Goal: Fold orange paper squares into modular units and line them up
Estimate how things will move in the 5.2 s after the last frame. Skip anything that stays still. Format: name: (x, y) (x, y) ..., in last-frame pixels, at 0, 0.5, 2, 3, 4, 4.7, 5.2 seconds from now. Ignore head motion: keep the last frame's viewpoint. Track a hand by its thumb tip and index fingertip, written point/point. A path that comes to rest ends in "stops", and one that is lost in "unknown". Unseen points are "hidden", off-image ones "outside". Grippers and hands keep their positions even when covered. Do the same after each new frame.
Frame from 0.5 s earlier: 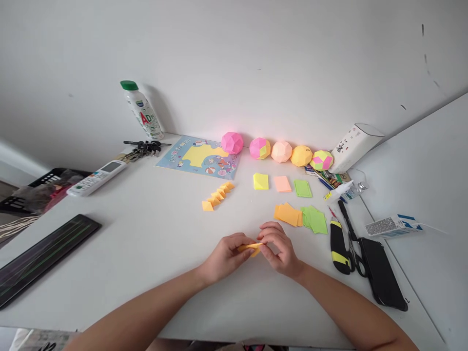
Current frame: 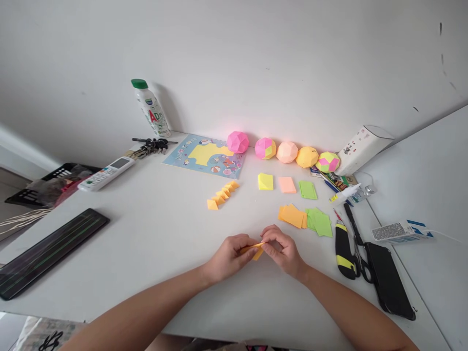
orange folded paper: (257, 251) (257, 251) (265, 228) (260, 235) stops
left hand: (257, 248)/(260, 252) (257, 247)/(259, 253) (262, 232)/(266, 224) (259, 233)/(260, 233) (260, 229)/(255, 236) (258, 223)/(255, 226) (259, 226)/(254, 230)
right hand: (264, 246)/(263, 247) (264, 244)/(263, 246) (273, 224)/(273, 224) (266, 234)/(263, 232) (267, 234)/(263, 233) (267, 234)/(263, 233) (270, 230)/(267, 233)

